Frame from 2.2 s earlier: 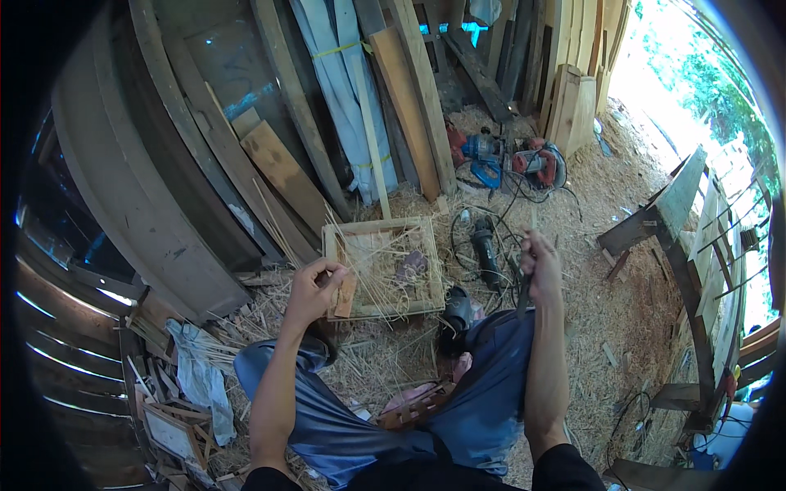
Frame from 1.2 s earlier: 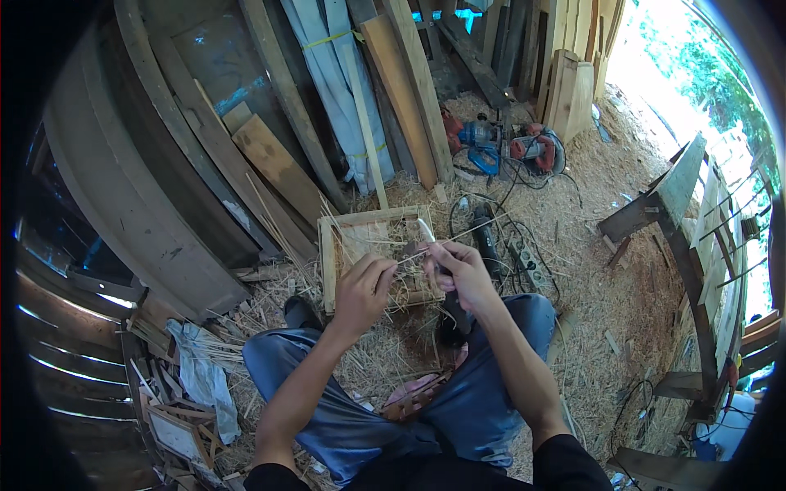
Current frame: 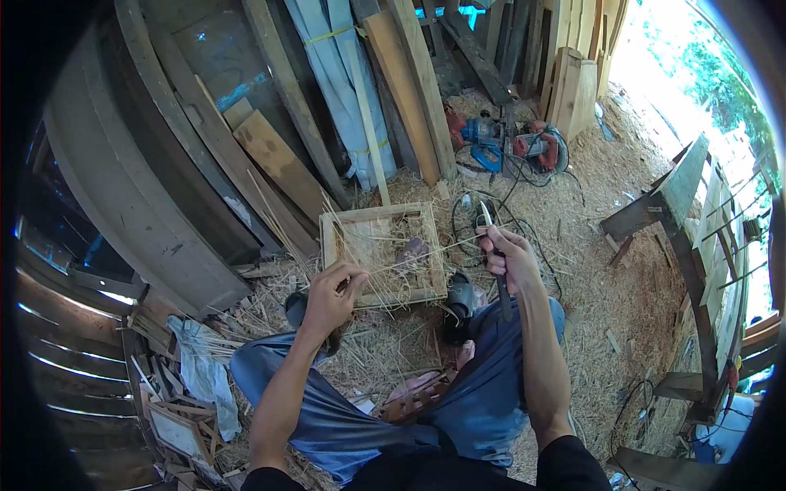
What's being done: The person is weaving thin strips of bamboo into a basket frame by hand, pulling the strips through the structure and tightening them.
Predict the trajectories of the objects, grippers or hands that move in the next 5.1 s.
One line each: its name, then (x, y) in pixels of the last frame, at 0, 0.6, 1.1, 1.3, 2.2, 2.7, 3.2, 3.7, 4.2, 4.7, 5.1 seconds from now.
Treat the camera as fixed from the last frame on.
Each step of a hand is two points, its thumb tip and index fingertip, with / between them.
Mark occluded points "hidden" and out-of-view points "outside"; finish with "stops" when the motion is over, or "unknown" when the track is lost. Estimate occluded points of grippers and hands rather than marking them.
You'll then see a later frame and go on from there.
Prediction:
thin bamboo strip: (418, 257) (390, 213) (387, 223) (384, 219) (349, 232) (413, 228) (423, 242) (426, 248) (417, 255) (421, 248) (418, 253)
dark-handled knife: (499, 259) (510, 253) (442, 242) (432, 250) (432, 289) (449, 266) (450, 268) (457, 265) (502, 253) (457, 264) (492, 255)
left hand: (365, 273)/(363, 270) (331, 258)/(330, 259) (388, 240)/(390, 233) (394, 232)/(396, 227) (314, 202)/(319, 195) (401, 246)/(401, 240) (402, 250)/(400, 246) (401, 261)/(400, 258) stops
right hand: (494, 224)/(481, 228) (516, 212)/(500, 215) (434, 231)/(436, 240) (421, 235)/(426, 244) (411, 294)/(424, 290) (439, 235)/(423, 229) (450, 233)/(434, 228) (452, 234)/(435, 238) (507, 212)/(490, 216) (451, 232)/(435, 238) (491, 217)/(473, 221)

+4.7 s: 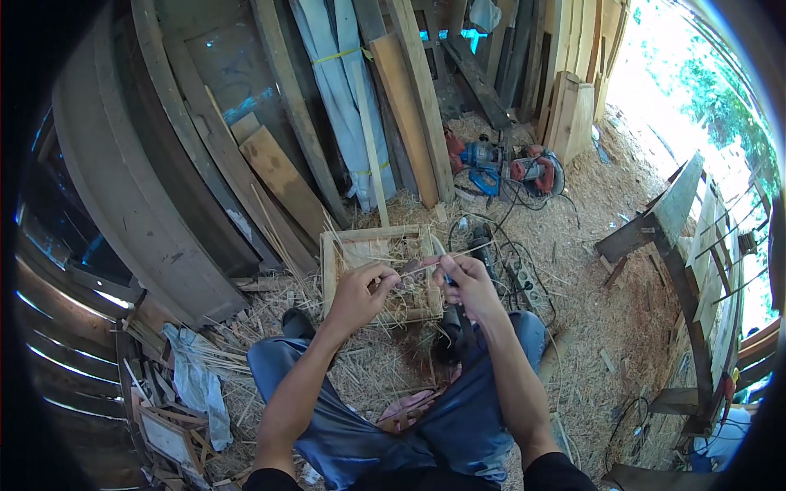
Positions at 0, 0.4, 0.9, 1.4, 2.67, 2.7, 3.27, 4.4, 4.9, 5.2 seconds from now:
thin bamboo strip: (418, 269) (414, 274) (411, 270) (389, 259) (399, 268) (399, 268) (380, 229) (448, 259) (440, 259) (436, 264)
dark-handled knife: (452, 285) (486, 276) (440, 286) (504, 278) (499, 272) (485, 276) (479, 275) (468, 279) (443, 283) (481, 276)
left hand: (394, 278)/(391, 275) (394, 279)/(391, 276) (392, 276)/(389, 273) (363, 266)/(362, 266) (373, 281)/(373, 281) (374, 281)/(373, 280) (366, 261)/(368, 260) (413, 297)/(414, 296) (398, 281)/(398, 275) (390, 283)/(391, 277)
right hand: (446, 254)/(430, 260) (485, 240)/(467, 244) (438, 254)/(421, 256) (506, 233)/(491, 228) (499, 236)/(482, 237) (488, 240)/(471, 241) (475, 240)/(464, 250) (472, 234)/(462, 237) (431, 257)/(418, 258) (473, 241)/(461, 247)

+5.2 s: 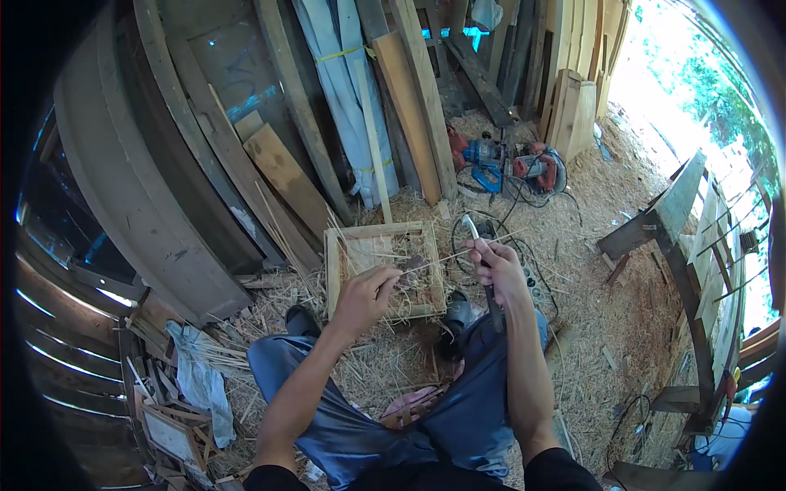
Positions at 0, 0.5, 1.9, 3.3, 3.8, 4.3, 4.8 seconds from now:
thin bamboo strip: (442, 259) (436, 274) (441, 258) (423, 266) (434, 263) (433, 269) (433, 263)
dark-handled knife: (486, 271) (507, 274) (442, 286) (502, 268) (473, 275) (487, 276) (439, 291)
left hand: (396, 278)/(398, 272) (388, 292)/(392, 283) (393, 286)/(395, 282) (373, 284)/(379, 278) (386, 284)/(390, 276) (374, 295)/(377, 291) (387, 281)/(389, 276)
right hand: (479, 237)/(467, 243) (501, 237)/(491, 245) (445, 255)/(431, 261) (499, 233)/(486, 235) (465, 244)/(452, 252) (485, 241)/(474, 246) (433, 259)/(421, 263)

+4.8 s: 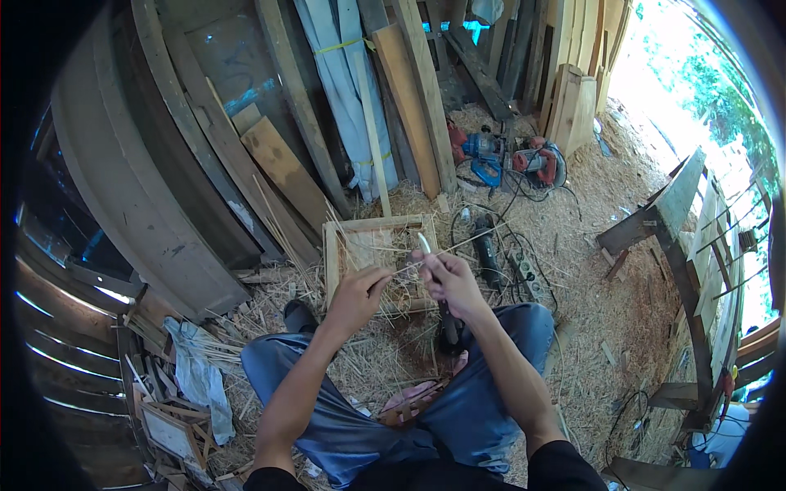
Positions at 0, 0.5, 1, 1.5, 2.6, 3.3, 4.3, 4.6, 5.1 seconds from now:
thin bamboo strip: (432, 257) (437, 257) (428, 266) (407, 235) (440, 253) (408, 246) (358, 204) (351, 198) (370, 236)
dark-handled knife: (438, 285) (468, 274) (505, 265) (488, 268) (458, 275) (534, 262) (432, 254) (425, 272) (471, 261)
left hand: (386, 275)/(388, 270) (391, 277)/(392, 270) (377, 284)/(380, 276) (356, 267)/(356, 261) (391, 279)/(392, 270) (342, 273)/(345, 269) (390, 243)/(391, 238) (388, 243)/(388, 238) (287, 210)/(290, 207)
right hand: (432, 253)/(420, 257) (460, 240)/(450, 247) (502, 228)/(492, 232) (486, 236)/(478, 238) (454, 245)/(444, 252) (537, 221)/(524, 226) (425, 245)/(419, 237) (410, 267)/(410, 256) (457, 258)/(460, 255)

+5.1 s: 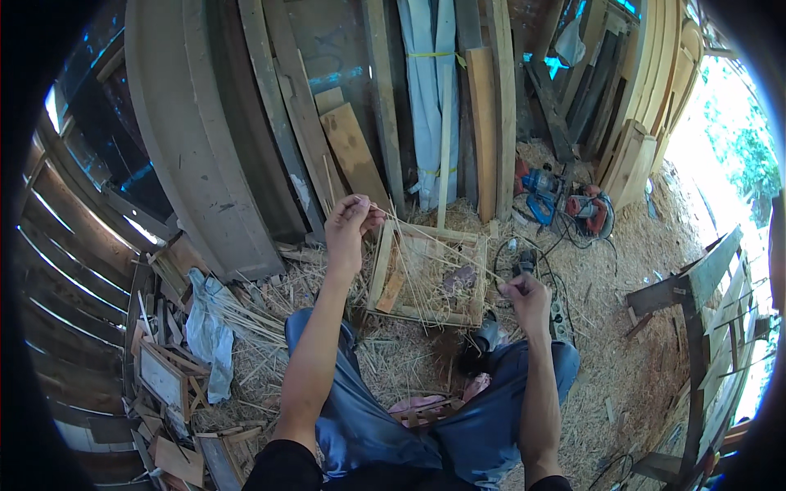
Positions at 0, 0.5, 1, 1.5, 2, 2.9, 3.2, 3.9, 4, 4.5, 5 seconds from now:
thin bamboo strip: (436, 243) (481, 257) (488, 206) (430, 192) (401, 193) (390, 274) (389, 274) (379, 283) (375, 285) (381, 277) (397, 273)
dark-handled knife: (519, 290) (536, 299) (496, 288) (484, 290) (482, 287) (475, 282) (477, 284) (478, 285) (480, 285) (482, 285) (494, 285)
left hand: (365, 198)/(368, 196) (418, 248)/(418, 248) (455, 276)/(451, 275) (456, 264)/(455, 264) (452, 256)/(451, 255) (462, 270)/(466, 263) (457, 269)/(461, 265) (456, 272)/(461, 267) (458, 272)/(463, 267) (456, 268)/(461, 263) (455, 268)/(454, 255)
right hand: (507, 284)/(510, 282) (547, 258)/(543, 262) (501, 259)/(486, 259) (468, 275)/(466, 278) (468, 273)/(464, 275) (473, 271)/(477, 256) (469, 271)/(480, 253) (476, 272)/(481, 255) (477, 272)/(482, 256) (479, 270)/(478, 258) (490, 267)/(485, 260)

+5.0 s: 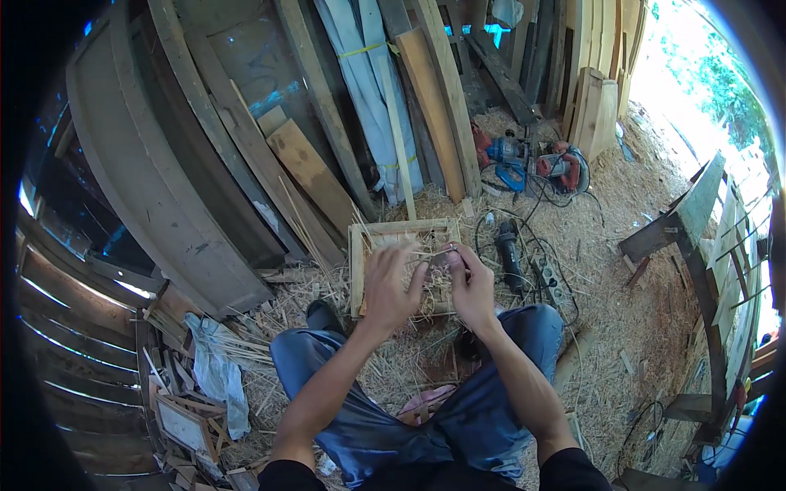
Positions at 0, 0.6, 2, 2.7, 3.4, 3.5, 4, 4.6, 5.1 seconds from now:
thin bamboo strip: (362, 279) (383, 297) (375, 299) (375, 300) stops
left hand: (419, 260)/(414, 248) (430, 270)/(432, 263) (429, 266)/(429, 257) (428, 270)/(430, 260) (427, 269)/(429, 261) (427, 270)/(429, 261) (428, 270)/(430, 265) stops
right hand: (455, 251)/(450, 245) (456, 252)/(459, 229) (453, 253)/(466, 227) (455, 256)/(460, 227) (460, 248)/(458, 229) (462, 245)/(460, 227) (460, 247)/(457, 230) stops

